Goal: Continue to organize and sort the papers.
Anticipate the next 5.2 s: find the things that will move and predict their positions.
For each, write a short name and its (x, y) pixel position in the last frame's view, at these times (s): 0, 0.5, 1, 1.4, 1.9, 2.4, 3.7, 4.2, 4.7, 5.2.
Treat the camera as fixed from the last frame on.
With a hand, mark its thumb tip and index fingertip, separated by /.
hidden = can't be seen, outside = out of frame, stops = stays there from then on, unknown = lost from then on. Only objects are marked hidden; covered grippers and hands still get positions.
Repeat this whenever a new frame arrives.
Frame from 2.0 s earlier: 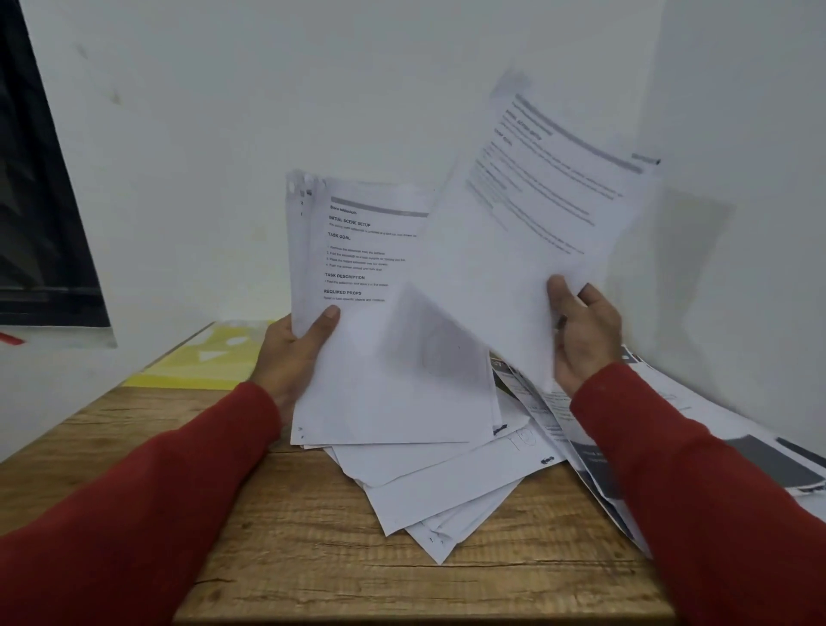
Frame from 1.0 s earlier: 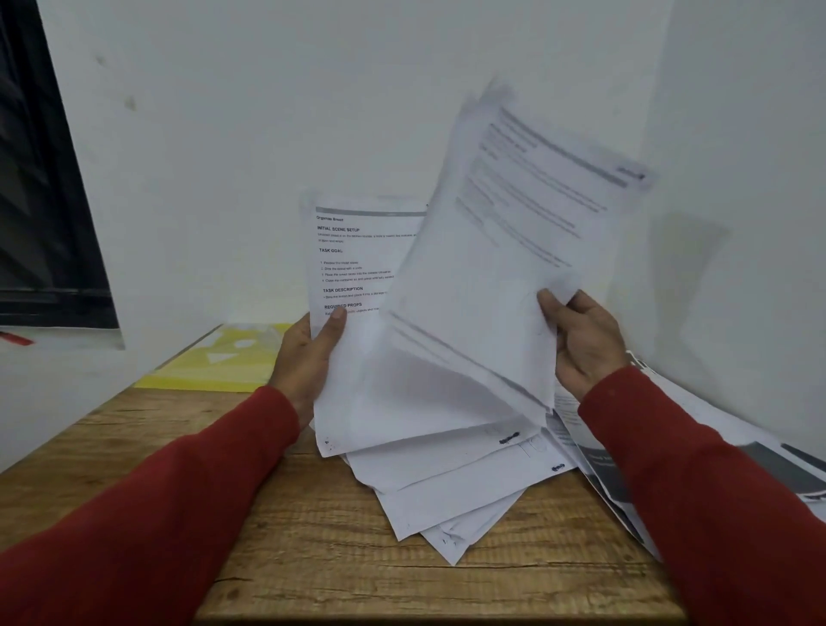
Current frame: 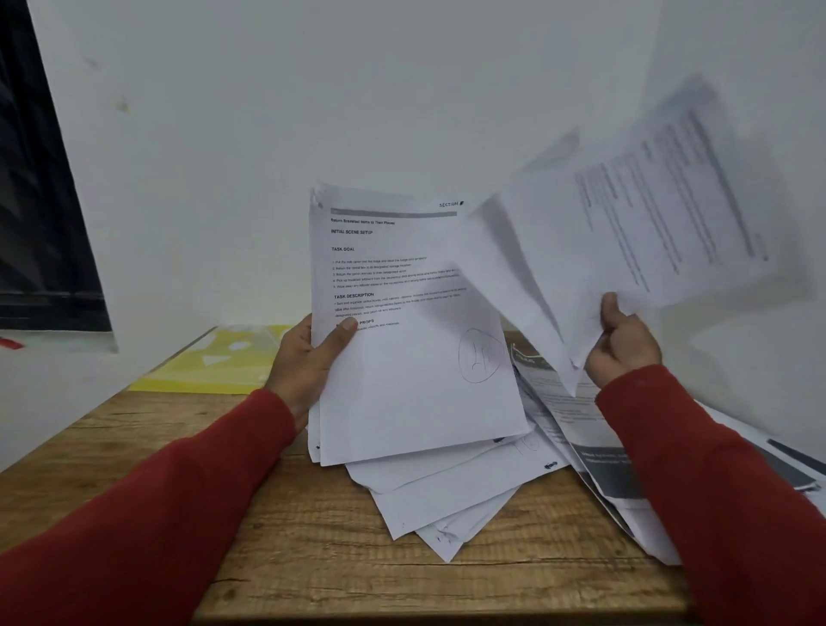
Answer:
stack of printed papers with light gray headers: (413, 329) (433, 324) (416, 336) (422, 325) (403, 330) (412, 341) (422, 230) (431, 294) (166, 464) (178, 508)
left hand: (352, 321)/(356, 312) (342, 311)/(357, 308) (349, 328)/(352, 315) (347, 314)/(353, 312) (334, 307)/(347, 306) (338, 319)/(347, 321) (372, 227)/(369, 214) (354, 305)/(353, 323) (102, 445)/(83, 424) (300, 403)/(247, 353)
right hand: (595, 295)/(585, 294) (511, 310)/(509, 305) (583, 290)/(583, 296) (487, 329)/(479, 324) (602, 292)/(600, 286) (483, 326)/(478, 315) (497, 252)/(497, 238) (492, 302)/(483, 285) (470, 337)/(463, 336) (456, 400)/(467, 367)

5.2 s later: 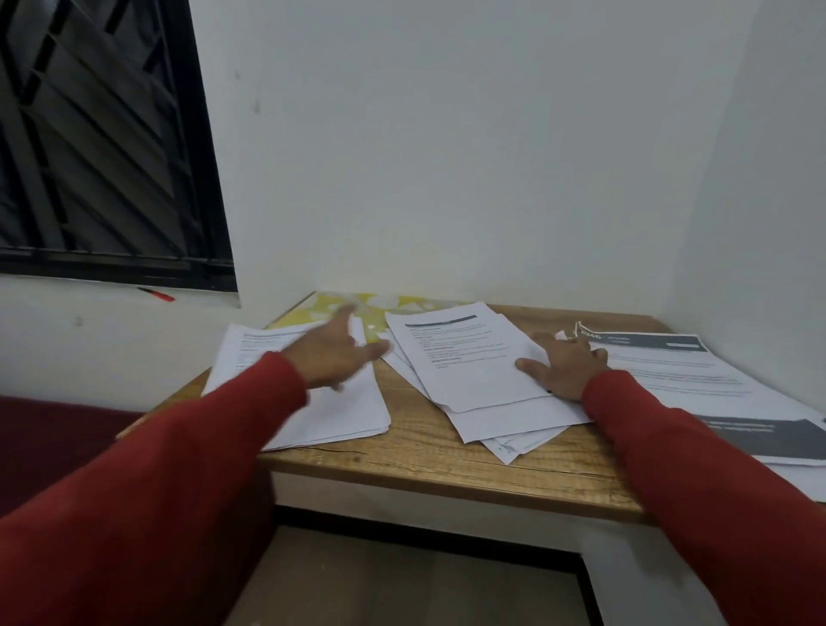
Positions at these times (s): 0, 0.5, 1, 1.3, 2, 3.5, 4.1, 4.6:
stack of printed papers with light gray headers: (316, 407) (294, 342) (283, 367) (266, 367) (255, 365) stops
stack of printed papers with dark headers: (471, 372) (471, 372) (471, 372) (471, 372) (491, 349) (494, 268) (507, 292) (486, 287)
left hand: (400, 343)/(358, 306) (453, 318)/(407, 322) (360, 404)/(334, 368) (394, 360)/(359, 367) (464, 317)/(448, 292) (460, 271)/(448, 256) (448, 290)/(462, 297) (445, 289)/(457, 289)
right hand: (518, 360)/(530, 335) (520, 360)/(533, 346) (519, 360)/(529, 345) (520, 358)/(533, 340) (532, 328)/(560, 306) (542, 280)/(556, 264) (572, 283)/(588, 307) (712, 286)/(699, 293)

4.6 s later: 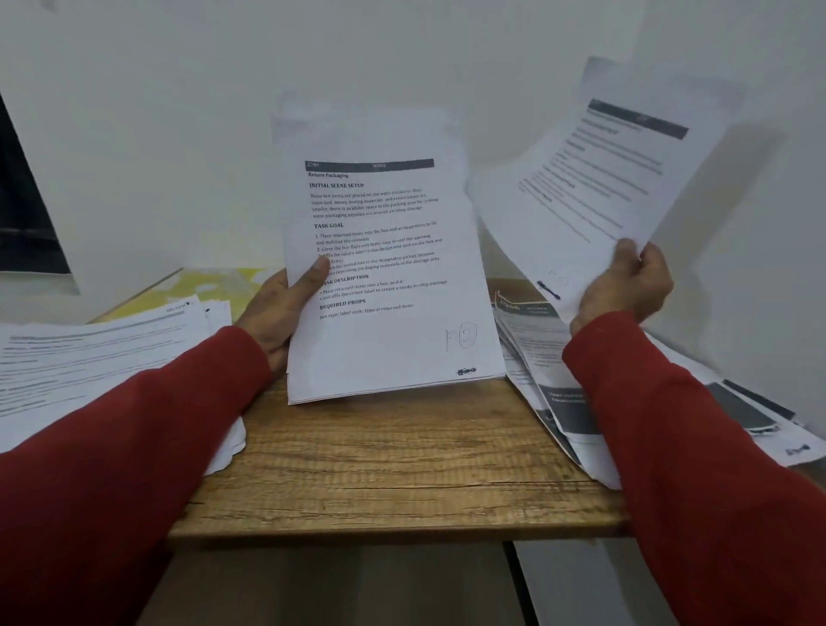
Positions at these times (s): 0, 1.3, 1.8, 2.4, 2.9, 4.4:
stack of printed papers with dark headers: (385, 256) (372, 241) (379, 237) (395, 237) (353, 221) (386, 253)
left hand: (326, 260)/(345, 259) (313, 248)/(321, 246) (309, 242)/(324, 240) (317, 246)/(331, 246) (299, 237)/(310, 229) (326, 259)/(334, 259)
right hand: (624, 247)/(612, 255) (570, 228)/(559, 253) (503, 238)/(491, 243) (476, 245)/(492, 275) (577, 244)/(574, 235) (456, 260)/(465, 260)

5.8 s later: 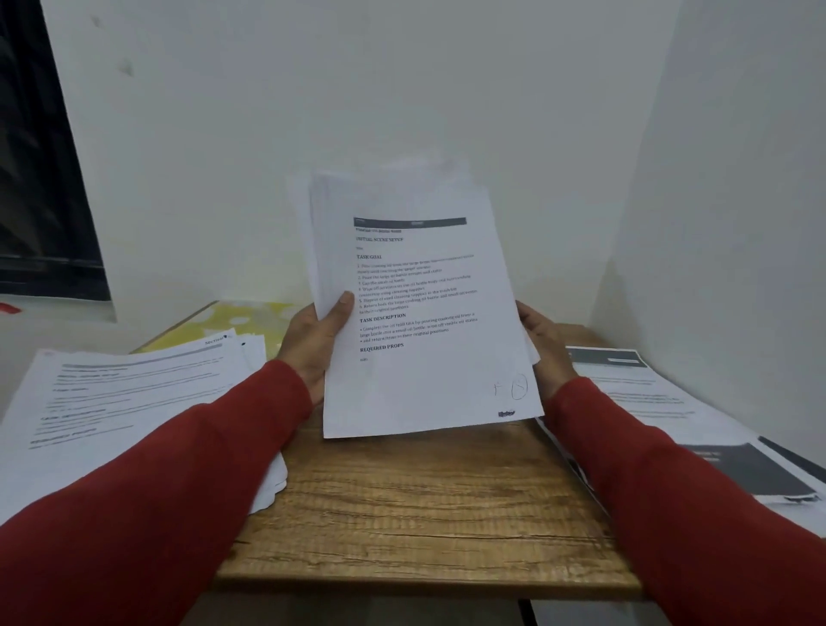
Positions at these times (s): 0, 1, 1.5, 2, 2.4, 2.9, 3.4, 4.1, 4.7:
stack of printed papers with dark headers: (419, 303) (405, 281) (390, 238) (413, 310) (423, 312) (439, 301) (397, 272) (425, 309) (424, 304)
left hand: (353, 298)/(361, 299) (346, 284)/(351, 274) (330, 270)/(349, 251) (354, 301)/(359, 296) (365, 302)/(371, 300) (369, 296)/(378, 297) (341, 275)/(349, 263) (361, 300)/(366, 297) (354, 289)/(362, 284)
right hand: (505, 298)/(482, 305) (597, 292)/(590, 301) (524, 306)/(511, 306) (493, 313)/(486, 308) (499, 291)/(479, 297) (500, 306)/(505, 306) (607, 311)/(601, 326) (521, 277)/(480, 305) (521, 298)/(514, 308)

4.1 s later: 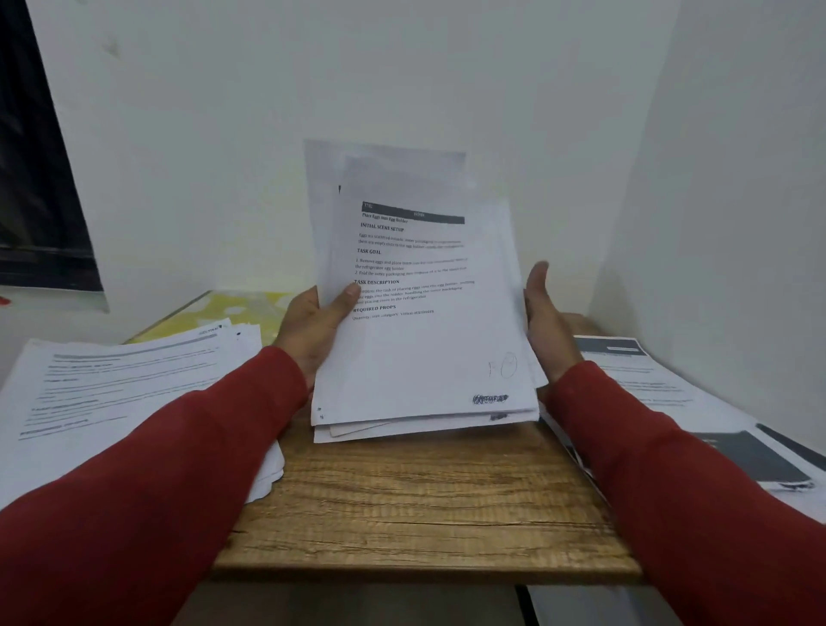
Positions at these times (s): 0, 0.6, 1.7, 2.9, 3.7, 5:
stack of printed papers with dark headers: (423, 297) (422, 292) (408, 295) (332, 249) (142, 113) (413, 304)
single printed sheet with a light gray header: hidden (372, 226) (421, 295) (458, 286) (201, 374) (143, 394)
left hand: (358, 288)/(363, 285) (350, 277)/(358, 272) (350, 280)/(354, 280) (303, 247)/(300, 228) (91, 158)/(93, 135) (362, 319)/(358, 292)
right hand: (521, 264)/(479, 292) (520, 285)/(513, 295) (495, 281)/(478, 294) (499, 306)/(499, 295) (253, 373)/(263, 351) (483, 306)/(500, 278)

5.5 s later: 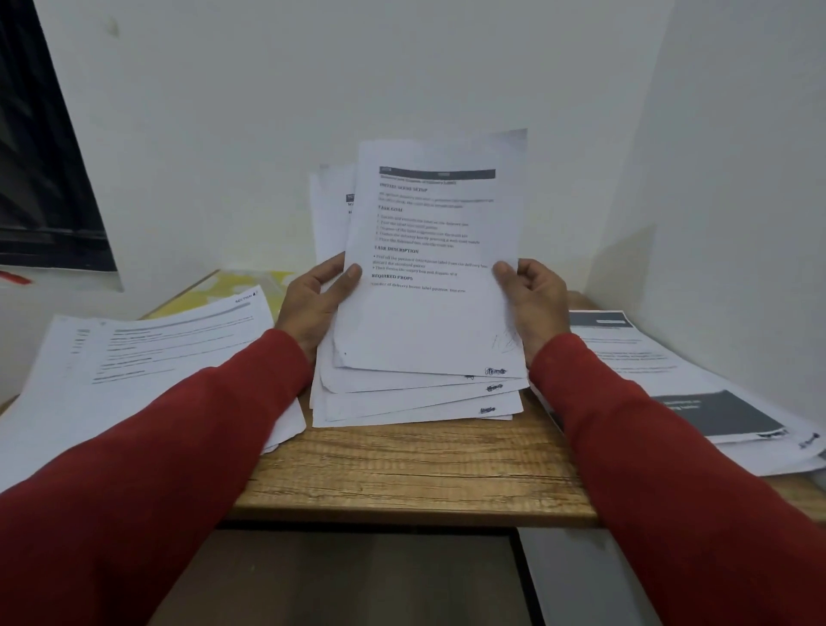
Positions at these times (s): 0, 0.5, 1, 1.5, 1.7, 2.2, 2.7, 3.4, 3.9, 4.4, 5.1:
stack of printed papers with dark headers: (426, 284) (399, 261) (381, 234) (398, 259) (416, 299) (446, 202) (457, 253) (455, 194) (460, 207) (437, 389) (465, 422)
left hand: (363, 276)/(362, 255) (355, 271)/(347, 233) (328, 252)/(316, 213) (347, 266)/(334, 227) (354, 281)/(298, 249) (371, 194)/(338, 142) (382, 218)/(363, 198) (375, 159)/(366, 150) (383, 224)/(357, 164) (364, 369)/(348, 339) (535, 333)/(511, 347)
right hand: (497, 267)/(494, 271) (651, 260)/(647, 251) (617, 260)/(611, 247) (477, 284)/(469, 269) (483, 267)/(463, 271) (506, 207)/(521, 170) (519, 219)/(537, 179) (511, 200)/(521, 174) (510, 237)/(528, 217) (489, 385)/(493, 365) (647, 381)/(654, 374)

